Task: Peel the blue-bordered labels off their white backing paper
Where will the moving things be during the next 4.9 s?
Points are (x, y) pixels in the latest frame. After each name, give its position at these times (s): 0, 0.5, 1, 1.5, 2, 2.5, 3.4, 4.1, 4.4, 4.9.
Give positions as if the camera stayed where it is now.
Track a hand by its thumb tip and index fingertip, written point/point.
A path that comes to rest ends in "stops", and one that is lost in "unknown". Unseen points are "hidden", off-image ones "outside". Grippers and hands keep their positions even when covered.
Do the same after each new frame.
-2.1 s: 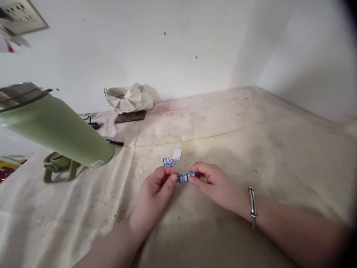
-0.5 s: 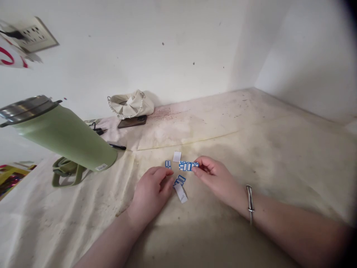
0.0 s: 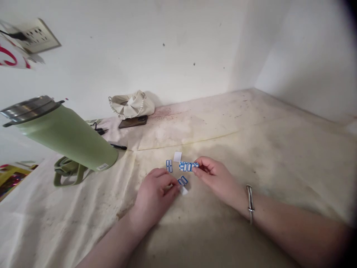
stack of blue-bordered label sheets: (189, 166) (188, 179) (190, 183) (189, 190) (189, 189) (186, 186) (187, 175) (183, 185) (186, 175) (187, 173)
left hand: (175, 185)/(176, 188) (172, 188)/(183, 186) (178, 193)/(190, 192) (176, 191)/(186, 193) (176, 191)/(184, 193) (181, 191)/(184, 189) (180, 187)/(182, 190) (180, 189)/(180, 193) (173, 177)/(172, 164) (170, 176)/(174, 168)
right hand: (193, 168)/(195, 174) (188, 185)/(190, 187) (190, 188)/(191, 189) (190, 191)/(189, 192) (188, 181)/(190, 191) (187, 188)/(188, 192) (190, 175)/(190, 179) (186, 190)/(187, 191) (190, 175)/(193, 181) (191, 171)/(193, 177)

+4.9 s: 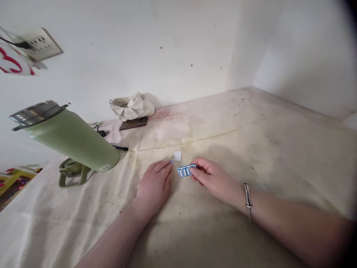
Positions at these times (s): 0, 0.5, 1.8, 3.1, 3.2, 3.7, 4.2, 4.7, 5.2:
stack of blue-bordered label sheets: (186, 170) (186, 171) (182, 178) (178, 183) (179, 184) (181, 184) (182, 185) (183, 183) (183, 179)
small sheet of four blue-bordered labels: (171, 162) (170, 177) (181, 184) hidden hidden hidden hidden hidden hidden
left hand: (170, 174)/(174, 167) (168, 177)/(169, 174) (183, 187)/(179, 193) (174, 185)/(178, 186) (176, 186)/(178, 187) (179, 189)/(181, 189) (180, 189)/(183, 190) (180, 188)/(183, 188) (180, 183)/(179, 187)
right hand: (190, 169)/(193, 175) (191, 169)/(193, 175) (185, 181)/(187, 185) (188, 178)/(185, 170) (186, 184)/(183, 173) (189, 190)/(181, 174) (188, 193)/(183, 182) (189, 184)/(190, 187) (188, 182)/(191, 185)

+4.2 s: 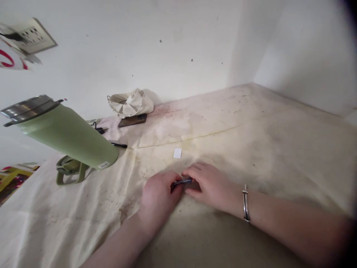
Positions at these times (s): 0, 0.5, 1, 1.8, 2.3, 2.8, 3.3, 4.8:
stack of blue-bordered label sheets: (182, 182) (183, 180) (183, 176) (186, 181) (194, 196) (191, 193) (189, 191) (183, 182)
left hand: (180, 186)/(183, 187) (180, 185)/(183, 186) (181, 180)/(179, 184) (184, 185)/(183, 185) (192, 198)/(187, 196) (188, 194)/(184, 190) (189, 191)/(187, 191) (186, 183)/(183, 186)
right hand: (188, 190)/(183, 179) (189, 181)/(190, 184) (188, 179)/(192, 182) (190, 183)/(183, 171) (179, 156)/(179, 146) (178, 150)/(178, 153) (198, 184)/(181, 192) (191, 184)/(178, 183)

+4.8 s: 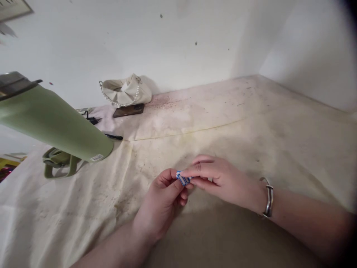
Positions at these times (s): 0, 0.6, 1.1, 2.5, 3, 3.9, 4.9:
left hand: (187, 179)/(184, 182) (182, 177)/(183, 178) (177, 178)/(178, 179) (179, 181)/(182, 182) (180, 181)/(182, 181) (180, 182)/(181, 180) (190, 191)/(186, 173)
right hand: (192, 180)/(178, 179) (191, 182)/(178, 161) (190, 188)/(186, 169) (191, 179)/(188, 179) (192, 179)/(191, 178) (191, 180)/(192, 179) (190, 182)/(191, 180)

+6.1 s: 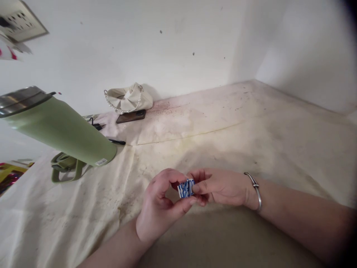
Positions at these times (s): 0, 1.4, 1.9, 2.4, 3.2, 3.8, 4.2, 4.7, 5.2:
stack of blue-bordered label sheets: (186, 188) (186, 187) (186, 187) (185, 187) (183, 177) (184, 177) (183, 177) (185, 177) (186, 182)
left hand: (191, 198)/(187, 182) (190, 196)/(184, 183) (190, 196)/(185, 184) (191, 195)/(187, 183) (183, 180)/(182, 177) (185, 179)/(184, 181) (185, 176)/(182, 181) (185, 178)/(182, 181) (183, 184)/(180, 182)
right hand: (192, 192)/(189, 189) (192, 190)/(189, 187) (192, 190)/(190, 186) (192, 190)/(190, 186) (188, 179)/(191, 180) (187, 179)/(192, 183) (186, 178)/(191, 184) (188, 175)/(191, 181) (194, 179)/(192, 180)

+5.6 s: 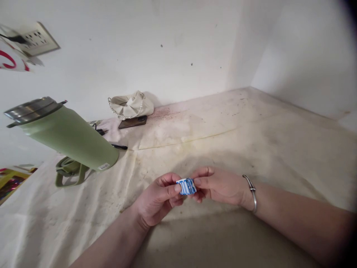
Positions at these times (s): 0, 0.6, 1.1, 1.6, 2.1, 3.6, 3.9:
stack of blue-bordered label sheets: (186, 186) (186, 186) (186, 186) (185, 176) (188, 179) (185, 182) (185, 183)
left hand: (182, 187)/(181, 186) (182, 188)/(182, 186) (181, 186)/(181, 185) (180, 178)/(179, 182) (183, 180)/(181, 183) (182, 182)/(183, 185) (182, 183)/(182, 187)
right hand: (194, 182)/(191, 187) (194, 179)/(191, 187) (192, 176)/(190, 186) (190, 185)/(182, 166) (187, 187)/(183, 178) (191, 181)/(188, 189) (191, 184)/(187, 192)

